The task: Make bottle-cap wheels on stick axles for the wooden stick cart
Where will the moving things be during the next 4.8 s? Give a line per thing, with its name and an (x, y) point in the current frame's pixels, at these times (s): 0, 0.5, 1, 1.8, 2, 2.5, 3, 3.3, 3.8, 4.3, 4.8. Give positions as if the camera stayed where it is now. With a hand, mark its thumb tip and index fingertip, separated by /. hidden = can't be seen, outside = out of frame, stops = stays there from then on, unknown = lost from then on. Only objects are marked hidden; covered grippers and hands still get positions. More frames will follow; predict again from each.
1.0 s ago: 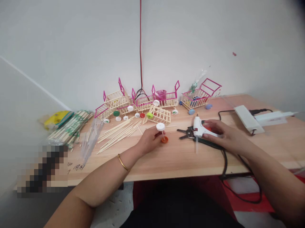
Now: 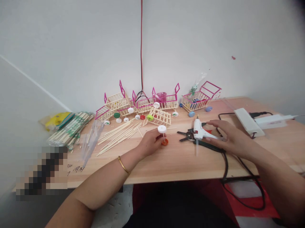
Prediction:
left hand: (164, 138)/(165, 139) (165, 139)/(166, 139) (165, 138)/(171, 138) (166, 144)/(166, 142) (165, 144)/(167, 142) (166, 140)/(168, 139) stops
right hand: (207, 137)/(207, 124) (174, 135)/(171, 134) (167, 136)/(164, 135) (166, 135)/(167, 138) (166, 135)/(166, 138) (166, 136)/(166, 137) (167, 137)/(165, 135) (168, 137)/(165, 135) (167, 136)/(166, 137) stops

